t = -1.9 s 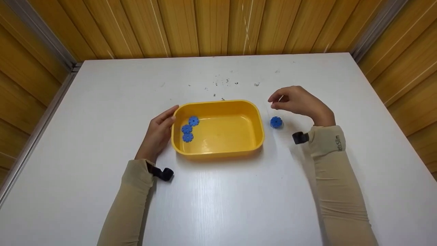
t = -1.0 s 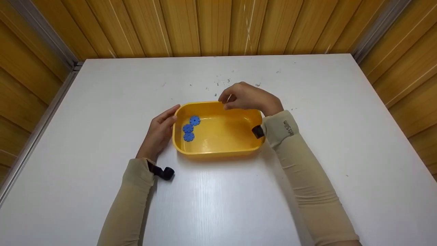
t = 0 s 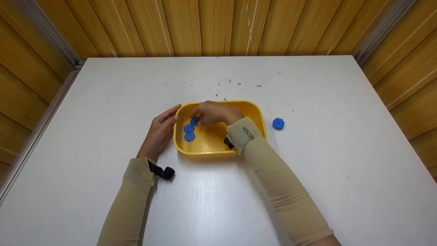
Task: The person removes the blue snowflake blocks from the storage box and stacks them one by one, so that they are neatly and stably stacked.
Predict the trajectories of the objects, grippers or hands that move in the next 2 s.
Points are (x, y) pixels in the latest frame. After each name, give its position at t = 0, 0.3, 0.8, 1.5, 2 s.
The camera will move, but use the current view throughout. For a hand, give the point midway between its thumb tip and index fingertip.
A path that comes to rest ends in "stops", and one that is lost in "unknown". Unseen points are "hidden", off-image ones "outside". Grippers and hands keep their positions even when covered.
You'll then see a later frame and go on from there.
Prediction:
blue snowflake block: (195, 121) (195, 125) (204, 134) (207, 136) (212, 130)
right hand: (198, 124) (198, 129) (207, 135) (210, 136) (216, 130)

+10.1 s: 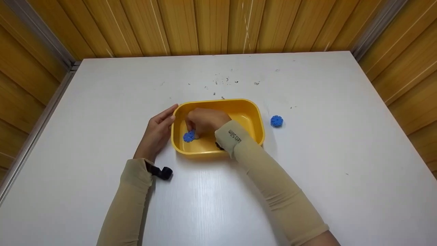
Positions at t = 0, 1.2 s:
blue snowflake block: (192, 133) (207, 126)
right hand: (197, 138) (210, 127)

